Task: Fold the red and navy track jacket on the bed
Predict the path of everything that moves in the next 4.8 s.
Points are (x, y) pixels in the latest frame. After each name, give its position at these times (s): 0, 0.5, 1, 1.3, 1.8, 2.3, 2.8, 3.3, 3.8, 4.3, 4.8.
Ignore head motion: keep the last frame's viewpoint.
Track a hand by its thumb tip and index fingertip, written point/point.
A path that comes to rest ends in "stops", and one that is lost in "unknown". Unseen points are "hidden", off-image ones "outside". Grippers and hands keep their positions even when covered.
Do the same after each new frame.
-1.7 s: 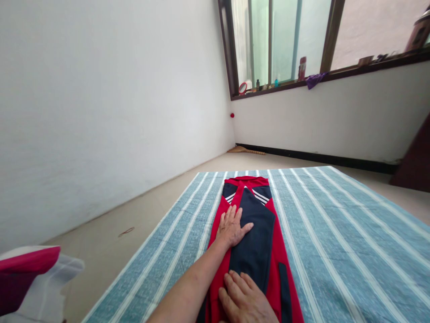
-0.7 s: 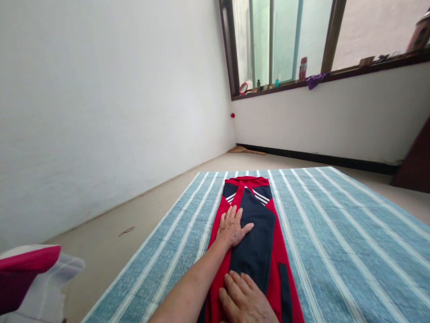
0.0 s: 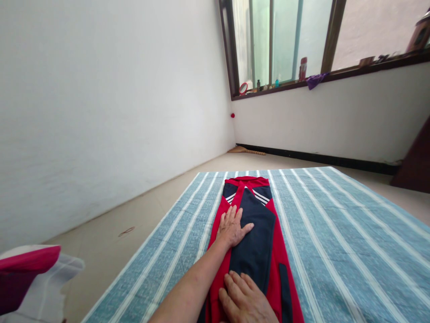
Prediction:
right hand: outside/(216, 292) outside/(216, 291) outside/(215, 291) outside/(215, 291) outside/(216, 291) outside/(216, 292) outside/(216, 291) (215, 317)/(212, 288) (214, 316)/(213, 284) outside/(215, 292) outside/(215, 291)

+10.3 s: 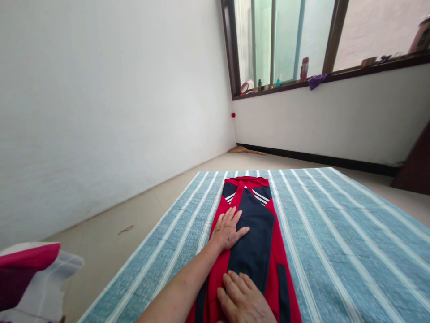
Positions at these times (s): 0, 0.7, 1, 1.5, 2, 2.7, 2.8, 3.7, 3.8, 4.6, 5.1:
right hand: outside/(213, 292) (213, 322)/(215, 291) outside/(214, 291) outside/(214, 291) outside/(215, 290) outside/(214, 291) outside/(213, 292) (215, 322)/(215, 292) (214, 322)/(215, 291) stops

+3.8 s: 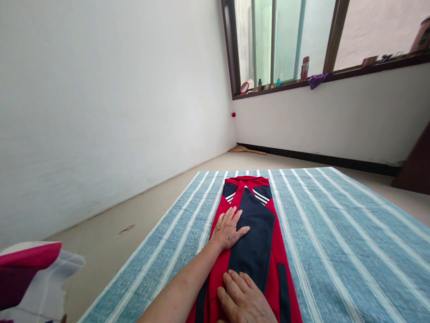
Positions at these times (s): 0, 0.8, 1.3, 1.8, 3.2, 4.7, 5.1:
left hand: (249, 227)/(242, 212) (250, 225)/(242, 211) (259, 223)/(249, 209) unknown

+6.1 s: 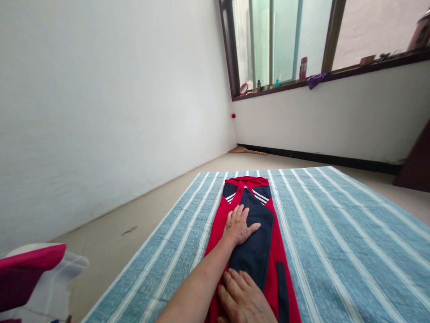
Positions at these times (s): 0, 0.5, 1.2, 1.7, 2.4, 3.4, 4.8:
right hand: (212, 322)/(215, 288) (213, 322)/(215, 287) (213, 321)/(215, 287) (213, 322)/(215, 288) outside/(215, 288) (212, 322)/(215, 288) (215, 312)/(211, 283)

